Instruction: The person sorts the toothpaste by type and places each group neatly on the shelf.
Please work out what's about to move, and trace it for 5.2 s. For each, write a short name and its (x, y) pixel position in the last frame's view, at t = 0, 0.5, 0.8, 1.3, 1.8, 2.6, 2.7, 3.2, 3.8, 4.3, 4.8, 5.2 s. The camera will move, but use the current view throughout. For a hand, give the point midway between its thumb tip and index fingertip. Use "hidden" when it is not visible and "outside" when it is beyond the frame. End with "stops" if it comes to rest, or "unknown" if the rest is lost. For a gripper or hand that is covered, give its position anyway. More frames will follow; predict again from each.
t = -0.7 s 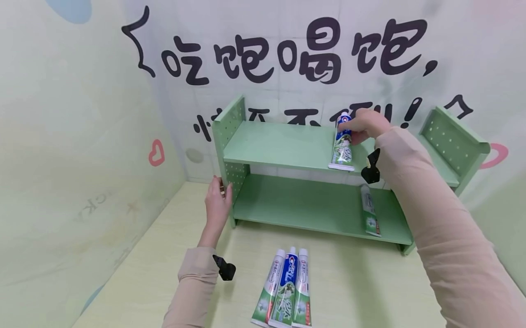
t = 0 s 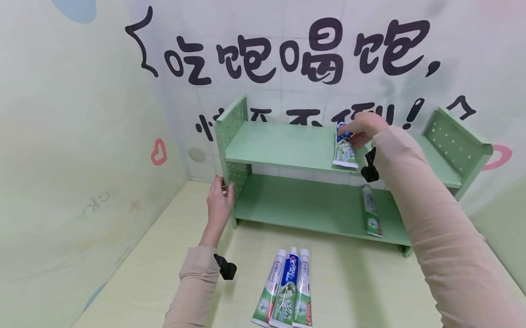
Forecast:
right hand: (335, 133) (338, 128) (335, 133) (333, 133) (330, 137) (323, 172) (321, 179) (318, 197) (313, 215) (309, 229) (304, 247) (300, 255)

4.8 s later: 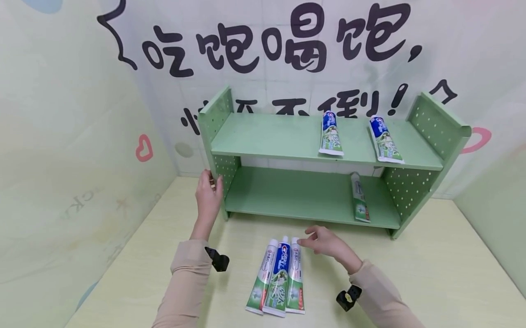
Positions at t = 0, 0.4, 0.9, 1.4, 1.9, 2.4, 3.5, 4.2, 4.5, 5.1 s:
white and green toothpaste tube: (296, 275) (296, 275) (296, 275) (296, 275) (295, 275) (296, 275) (304, 259) (310, 231) (310, 221) (312, 207)
right hand: (293, 237) (290, 246) (287, 255) (285, 259) (284, 259) (284, 258) (293, 243) (301, 216) (302, 206) (304, 194)

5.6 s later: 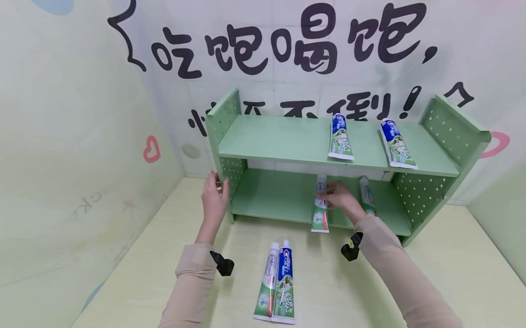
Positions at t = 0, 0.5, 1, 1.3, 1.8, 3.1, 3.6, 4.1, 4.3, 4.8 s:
right hand: (313, 191) (313, 189) (314, 190) (312, 191) (314, 192) (296, 214) (292, 231) (284, 251) (281, 258) (275, 264)

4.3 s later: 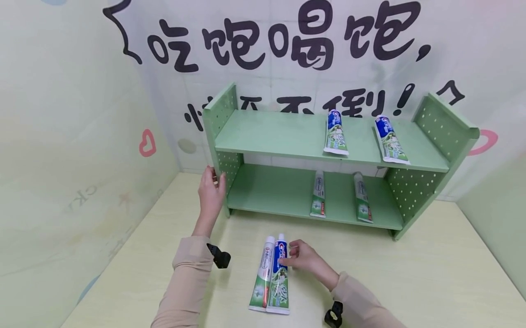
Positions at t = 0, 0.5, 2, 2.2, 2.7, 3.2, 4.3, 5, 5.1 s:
blue and green Crest toothpaste tube: (279, 274) (279, 274) (282, 267) (282, 263) (281, 250) (278, 228) (279, 164) (278, 135) (278, 133)
right hand: (276, 252) (271, 257) (272, 251) (271, 247) (268, 231) (266, 208) (270, 147) (272, 123) (272, 121)

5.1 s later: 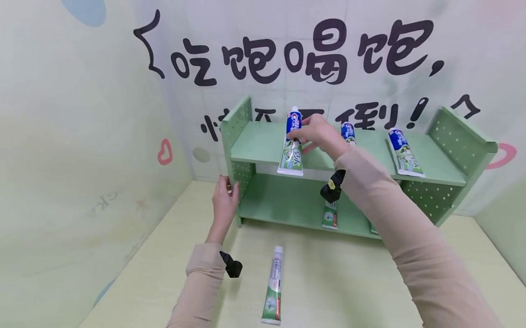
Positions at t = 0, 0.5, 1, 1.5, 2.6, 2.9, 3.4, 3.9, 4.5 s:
right hand: (286, 131) (288, 128) (287, 135) (290, 129) (285, 144) (277, 157) (271, 199) (267, 233) (270, 252)

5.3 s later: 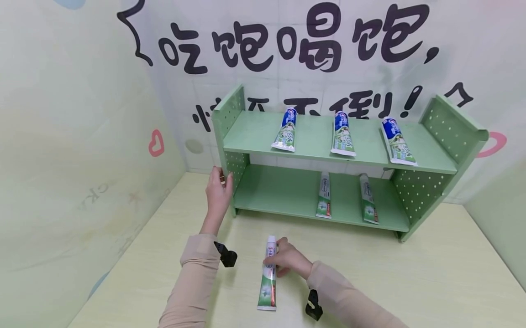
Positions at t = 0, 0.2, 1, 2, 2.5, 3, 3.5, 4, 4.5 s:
white and green toothpaste tube: (269, 273) (269, 273) (268, 272) (281, 234) (284, 214) (285, 205) (285, 198) (282, 194) (280, 192)
right hand: (261, 254) (260, 255) (260, 253) (271, 220) (277, 199) (278, 192) (278, 186) (273, 184) (272, 182)

